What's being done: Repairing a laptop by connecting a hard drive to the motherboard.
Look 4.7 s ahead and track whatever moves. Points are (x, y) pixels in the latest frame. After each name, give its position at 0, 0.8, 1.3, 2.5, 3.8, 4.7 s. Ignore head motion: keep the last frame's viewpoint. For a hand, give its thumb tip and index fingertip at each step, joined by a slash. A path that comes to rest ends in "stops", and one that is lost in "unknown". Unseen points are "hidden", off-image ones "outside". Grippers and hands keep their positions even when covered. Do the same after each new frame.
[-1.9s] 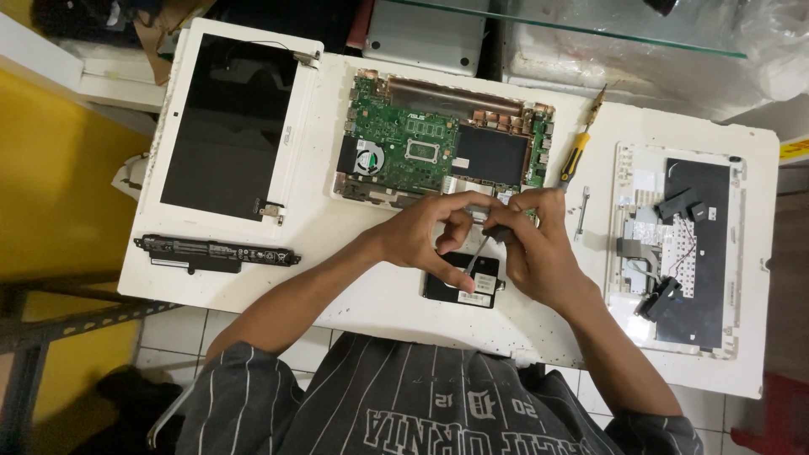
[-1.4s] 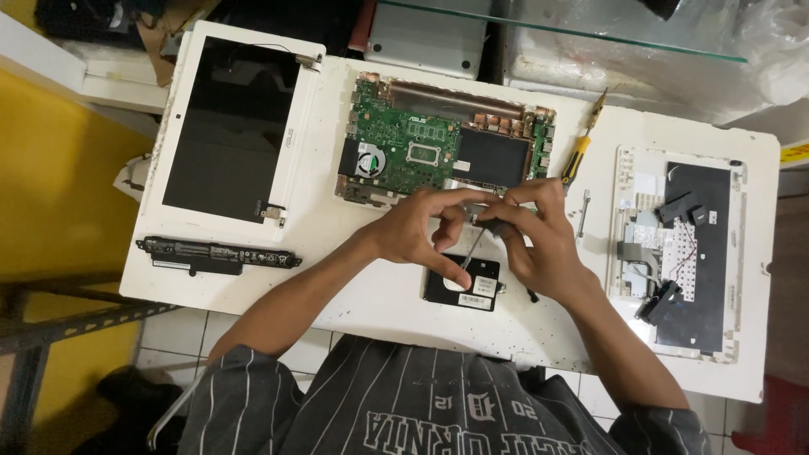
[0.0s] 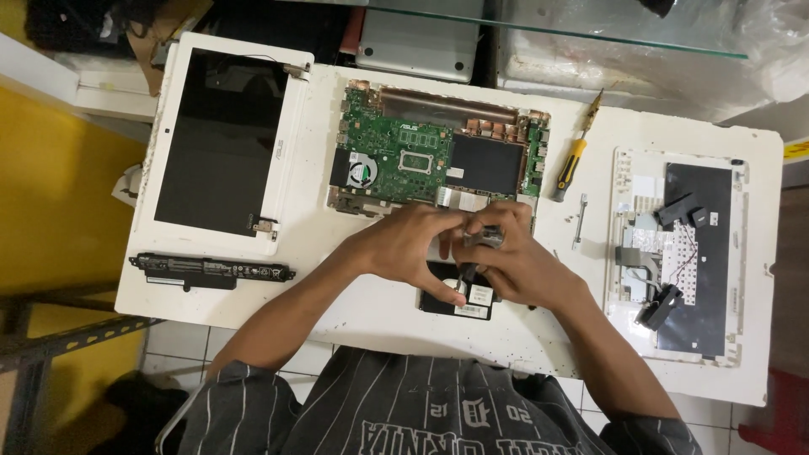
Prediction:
small dark gray cleaning pad: (469, 269) (504, 259) (492, 267) (501, 274) (494, 239) (489, 249)
left hand: (458, 306)/(460, 248) (469, 294)/(513, 230) (445, 294)/(514, 237) (444, 318)/(505, 249) (470, 307)/(499, 220) (474, 299)/(491, 217)
right hand: (470, 264)/(455, 261) (500, 246)/(502, 244) (492, 254)/(493, 254) (495, 253)/(492, 252) (499, 234)/(497, 233) (497, 234)/(481, 239)

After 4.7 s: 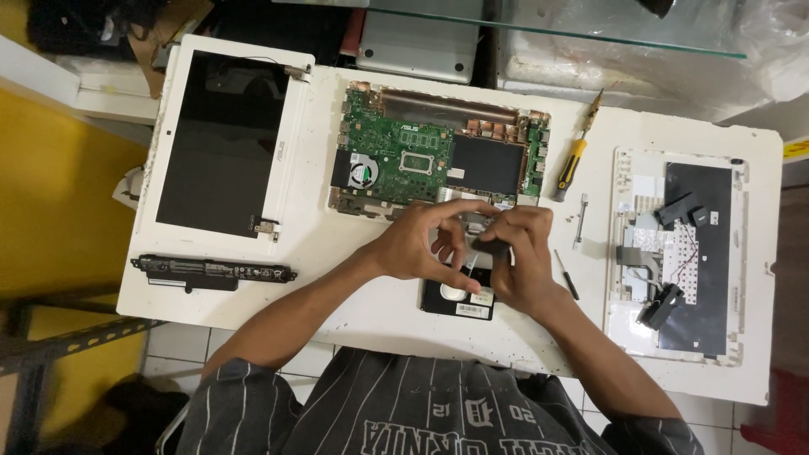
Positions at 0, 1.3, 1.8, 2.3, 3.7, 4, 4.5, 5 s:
thin silver metal bracket: (478, 253) (478, 239) (472, 232) (472, 230) (489, 255) (486, 254) (485, 243) (481, 246)
small dark gray cleaning pad: (490, 248) (477, 277) (482, 274) (484, 267) (510, 232) (504, 239) (492, 229) (487, 229)
left hand: (476, 297)/(492, 216) (471, 292)/(488, 206) (469, 283)/(481, 193) (472, 289)/(480, 190) (481, 306)/(502, 213) (477, 310)/(499, 212) (477, 290)/(494, 209) (476, 276)/(493, 208)
right hand: (499, 233)/(483, 238) (470, 281)/(467, 270) (470, 278)/(468, 268) (475, 269)/(475, 259) (498, 233)/(509, 225) (495, 248)/(498, 235) (487, 232)/(483, 228) (488, 234)/(475, 229)

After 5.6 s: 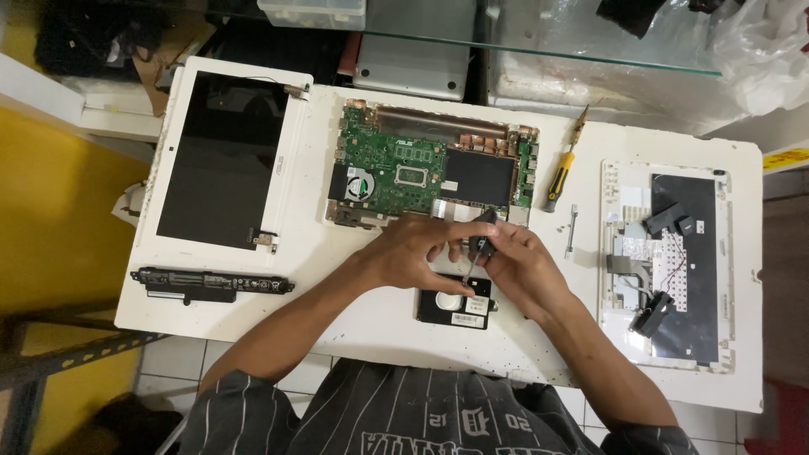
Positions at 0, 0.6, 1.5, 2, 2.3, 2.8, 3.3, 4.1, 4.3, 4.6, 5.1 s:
thin silver metal bracket: (475, 257) (472, 251) (473, 258) (462, 238) (461, 239) (469, 252) (471, 258) (480, 261) (474, 258) (474, 257) (484, 262)
small dark gray cleaning pad: (483, 236) (483, 236) (476, 243) (466, 252) (463, 252) (473, 248) (484, 233) (501, 233) (492, 225) (502, 225) (512, 226)
left hand: (472, 292)/(490, 225) (469, 300)/(485, 213) (472, 300)/(482, 217) (465, 283)/(465, 198) (465, 280)/(464, 199) (469, 298)/(474, 213) (469, 279)/(483, 216) (474, 293)/(493, 221) (470, 285)/(484, 217) (473, 285)/(489, 216) (490, 298)/(497, 228)
right hand: (487, 225)/(464, 231) (485, 235)/(474, 244) (480, 240)/(462, 242) (469, 263)/(459, 271) (469, 263)/(466, 275) (473, 258)/(476, 242) (483, 241)/(502, 225) (491, 242)/(495, 220) (486, 237)/(499, 219) (487, 231)/(496, 213) (487, 237)/(495, 223)

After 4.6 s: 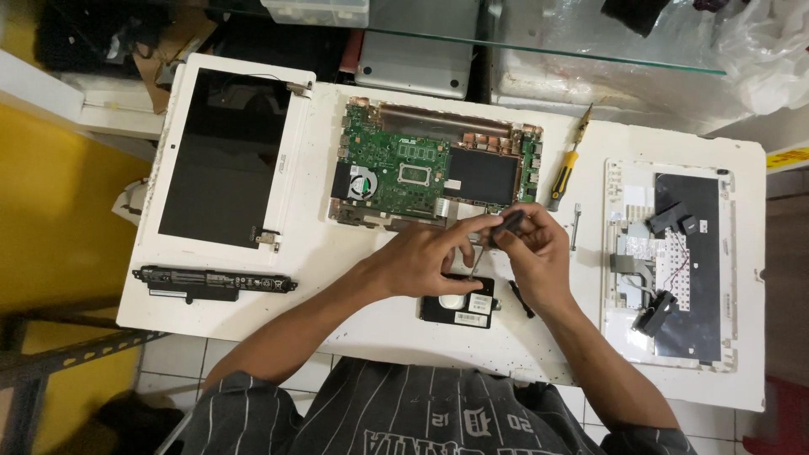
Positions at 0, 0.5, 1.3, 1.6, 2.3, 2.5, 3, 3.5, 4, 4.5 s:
thin silver metal bracket: (479, 257) (491, 262) (490, 258) (489, 254) (483, 245) (482, 235) (477, 234) (475, 240) (473, 235) (522, 268)
small dark gray cleaning pad: (507, 225) (516, 225) (508, 234) (503, 233) (491, 246) (488, 247) (487, 250) (482, 248) (482, 255) (544, 229)
left hand: (478, 285)/(494, 216) (495, 298)/(502, 227) (492, 292)/(497, 219) (490, 286)/(494, 213) (487, 281)/(486, 206) (487, 273)/(482, 195) (480, 280)/(476, 197) (478, 282)/(479, 203) (476, 281)/(474, 198) (518, 315)/(525, 234)
right hand: (492, 231)/(501, 213) (491, 236)/(500, 222) (489, 241)/(496, 233) (484, 242)/(486, 236) (477, 255)/(479, 246) (472, 262)/(477, 254) (477, 262)/(478, 247) (467, 264)/(471, 263) (471, 268)/(471, 262) (533, 245)/(532, 234)

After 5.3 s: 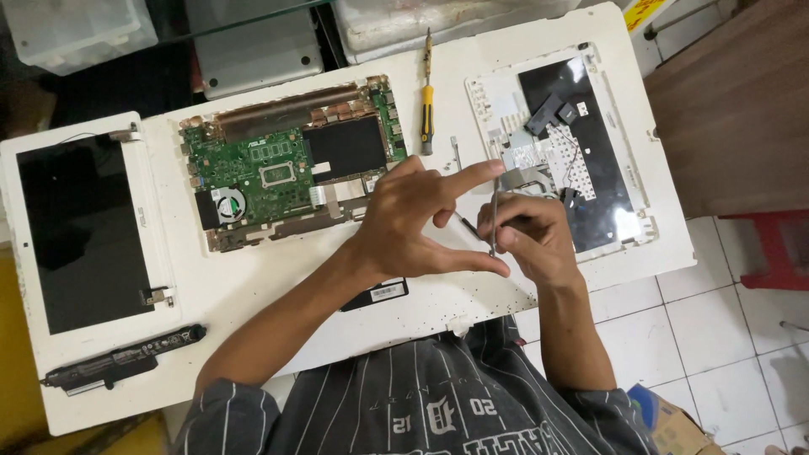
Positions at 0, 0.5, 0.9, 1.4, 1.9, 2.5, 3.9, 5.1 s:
thin silver metal bracket: (494, 217) (482, 180) (477, 163) (467, 161) (464, 162) (457, 160) stops
small dark gray cleaning pad: (513, 225) (518, 208) hidden hidden hidden (422, 224) (315, 227) (335, 211)
black laptop hard drive: (374, 289) (374, 289) (374, 289) (374, 289) (374, 289) (376, 277) (343, 242) (343, 241)
left hand: (508, 272)/(496, 167) (479, 246)/(459, 156) (414, 239)/(410, 203) (403, 240)/(404, 209) (398, 239)/(400, 212) (383, 315)/(381, 243) (314, 269)/(324, 176) (311, 283)/(309, 226)
right hand: (496, 236)/(482, 230) (482, 207)/(487, 207) (484, 183)/(488, 187) (475, 188)/(481, 189) (468, 187)/(475, 186) (419, 231)/(410, 209) (321, 211)/(317, 223) (336, 194)/(330, 204)

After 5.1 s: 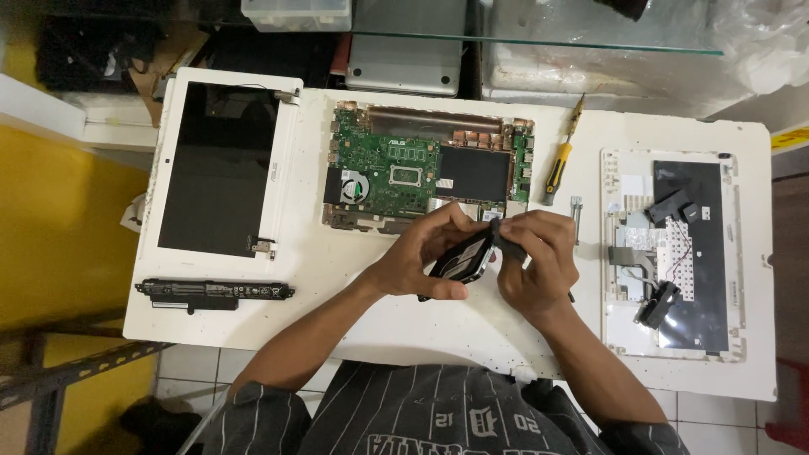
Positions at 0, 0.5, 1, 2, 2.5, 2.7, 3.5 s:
small dark gray cleaning pad: (506, 240) (526, 206) (501, 211) (491, 218) (455, 223) (419, 294) (474, 234)
black laptop hard drive: (460, 260) (464, 241) (456, 219) (442, 239) (438, 244) (433, 242) (431, 239)
left hand: (464, 297)/(467, 244) (472, 242)/(492, 224) (438, 199)/(455, 205) (423, 182)/(486, 193) (423, 194)/(478, 210) (420, 186)/(502, 206) (418, 186)/(494, 194)
right hand: (511, 225)/(503, 232) (520, 211)/(520, 201) (490, 220)/(499, 208) (481, 216)/(488, 206) (470, 226)/(462, 219) (425, 291)/(418, 291) (473, 234)/(463, 219)

